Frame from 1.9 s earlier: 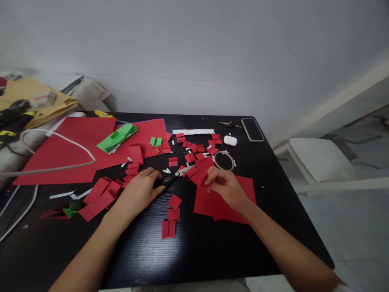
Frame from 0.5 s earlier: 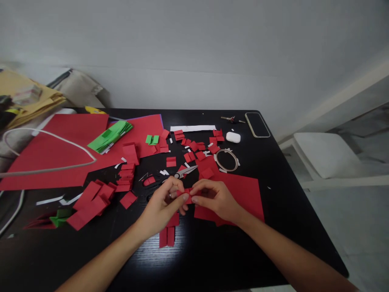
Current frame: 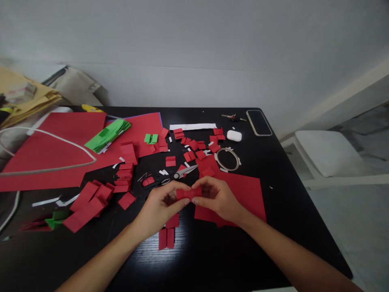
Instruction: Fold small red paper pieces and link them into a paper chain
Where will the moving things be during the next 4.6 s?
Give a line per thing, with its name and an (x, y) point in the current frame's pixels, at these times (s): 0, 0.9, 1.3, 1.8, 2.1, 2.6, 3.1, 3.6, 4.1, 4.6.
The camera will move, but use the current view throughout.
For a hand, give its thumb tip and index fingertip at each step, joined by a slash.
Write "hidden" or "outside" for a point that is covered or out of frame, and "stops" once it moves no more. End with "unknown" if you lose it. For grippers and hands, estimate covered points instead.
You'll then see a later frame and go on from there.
small folded red paper piece: (189, 194) (188, 198) (190, 197) (190, 196) (189, 197) (189, 195) (200, 188) (205, 191) (197, 187) (207, 175)
black-handled scissors: (176, 176) (176, 176) (176, 176) (176, 176) (176, 176) (176, 176) (175, 177) (174, 166) (172, 160) (183, 178)
left hand: (190, 199)/(190, 192) (192, 205)/(188, 196) (189, 202)/(189, 197) (189, 198)/(187, 199) (191, 196)/(189, 199) (169, 180)/(167, 177) (161, 187)/(159, 180) (165, 185)/(159, 183) (173, 187)/(167, 184) (178, 197)/(165, 200)
right hand: (191, 202)/(192, 190) (193, 199)/(195, 195) (192, 199)/(195, 196) (191, 206)/(194, 195) (192, 198)/(194, 196) (193, 204)/(192, 184) (198, 186)/(200, 184) (203, 174)/(216, 182) (210, 174)/(208, 183) (208, 174)/(209, 168)

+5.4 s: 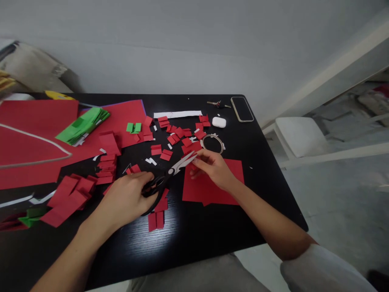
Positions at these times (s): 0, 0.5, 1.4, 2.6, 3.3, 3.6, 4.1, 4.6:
small folded red paper piece: (194, 163) (194, 162) (194, 162) (192, 164) (182, 164) (176, 174) (172, 185) (179, 180)
black-handled scissors: (170, 173) (169, 173) (170, 173) (170, 174) (151, 157) (145, 154) (155, 158) (166, 162)
left hand: (156, 187)/(148, 192) (159, 188)/(149, 194) (157, 188)/(147, 195) (155, 188)/(146, 195) (162, 175)/(154, 178) (172, 176)/(161, 175) (175, 186)/(164, 180) (179, 192)/(168, 185)
right hand: (191, 159)/(191, 162) (190, 160)/(189, 162) (191, 161)/(189, 163) (191, 161)/(188, 163) (184, 172)/(182, 153) (178, 181)/(175, 160) (175, 187)/(174, 186) (180, 181)/(176, 166)

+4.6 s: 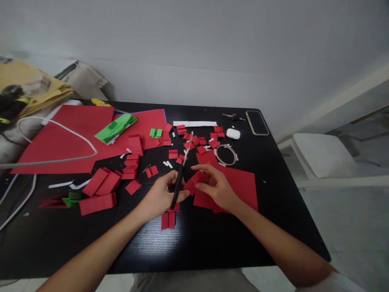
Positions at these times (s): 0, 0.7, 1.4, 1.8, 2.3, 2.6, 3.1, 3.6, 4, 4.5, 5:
small folded red paper piece: (193, 183) (185, 186) (205, 161) (205, 169) (205, 169) (204, 169) (204, 169) (204, 168) (203, 169) (198, 167) (193, 175)
black-handled scissors: (182, 165) (165, 157) (177, 173) (180, 179) (181, 179) (181, 179) (181, 179) (181, 178) (180, 179) (167, 154) (170, 158)
left hand: (193, 195)/(183, 187) (183, 177)/(173, 175) (168, 187)/(157, 189) (163, 191)/(160, 190) (164, 191)/(160, 191) (165, 190)/(160, 192) (165, 190)/(160, 192) (164, 189)/(161, 191) (165, 189)/(160, 192) (160, 167)/(153, 165) (161, 166)/(159, 163)
right hand: (194, 185)/(191, 170) (191, 192)/(191, 186) (205, 167)/(205, 166) (203, 171)/(202, 171) (203, 171)/(202, 173) (203, 171)/(201, 173) (203, 172)/(201, 173) (203, 173)/(202, 173) (203, 172)/(201, 173) (201, 173)/(207, 162) (197, 182)/(194, 176)

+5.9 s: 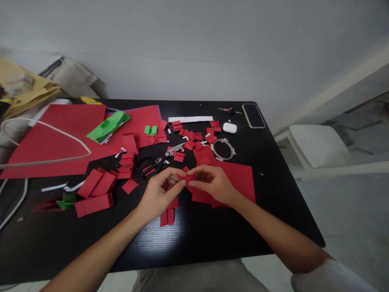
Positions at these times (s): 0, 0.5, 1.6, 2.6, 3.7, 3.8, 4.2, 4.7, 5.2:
small folded red paper piece: (187, 177) (187, 177) (188, 184) (182, 186) stops
black-handled scissors: (165, 156) (165, 156) (165, 156) (165, 155) (172, 154) (172, 154) (173, 155) (172, 154) (168, 150)
thin white tape roll: (222, 149) (222, 149) (222, 149) (222, 149) (205, 160) (205, 161) (198, 167) (199, 167) (201, 165)
left hand: (187, 180)/(186, 177) (185, 178)/(186, 178) (184, 185)/(187, 186) (154, 164)/(153, 162) (160, 166)/(158, 162) (159, 166)/(158, 163) (161, 166)/(158, 163) (159, 166)/(158, 163) (159, 164)/(155, 160)
right hand: (188, 185)/(186, 175) (188, 185)/(188, 179) (189, 181)/(189, 180) (218, 153)/(220, 137) (208, 156)/(201, 136) (209, 157)/(202, 138) (200, 164)/(192, 145) (201, 163)/(191, 148) (204, 160)/(195, 146)

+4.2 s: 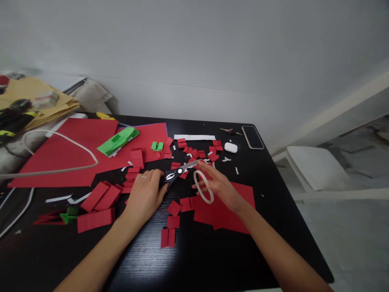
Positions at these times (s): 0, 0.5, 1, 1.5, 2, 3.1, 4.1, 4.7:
thin white tape roll: (204, 187) (204, 187) (206, 184) (204, 182) (204, 179) (194, 190) (191, 196) (189, 201)
left hand: (165, 182)/(163, 179) (164, 182)/(163, 179) (164, 179)/(160, 175) (166, 183)/(162, 180) (168, 183)/(158, 177) (194, 202)/(183, 194) (195, 204)/(184, 196) (188, 195)/(182, 191)
right hand: (205, 183)/(197, 163) (205, 182)/(196, 166) (208, 179)/(200, 164) (204, 201)/(203, 164) (200, 190)/(199, 172) (189, 206)/(189, 175) (186, 214)/(186, 181) (187, 224)/(184, 184)

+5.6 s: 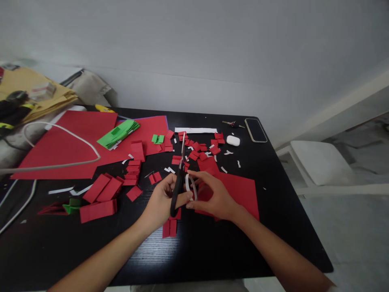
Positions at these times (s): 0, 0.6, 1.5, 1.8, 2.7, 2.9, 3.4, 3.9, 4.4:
black-handled scissors: (181, 169) (180, 169) (182, 169) (175, 165) (178, 168) (173, 164) (180, 169) (175, 170) (178, 180)
thin white tape roll: (191, 188) (191, 190) (191, 189) (190, 193) (190, 190) (189, 192) (190, 188) (203, 178) (206, 173)
left hand: (196, 198)/(186, 189) (195, 198)/(186, 188) (197, 201)/(187, 191) (190, 192)/(183, 186) (194, 197)/(185, 188) (189, 189)/(183, 183) (197, 198)/(184, 189) (175, 192)/(163, 179) (165, 193)/(160, 185)
right hand: (186, 209)/(187, 172) (187, 211)/(187, 174) (188, 213)/(189, 171) (188, 215)/(185, 177) (186, 215)/(186, 172) (187, 217)/(185, 173) (186, 214)/(187, 172) (199, 193)/(198, 165) (204, 186)/(202, 163)

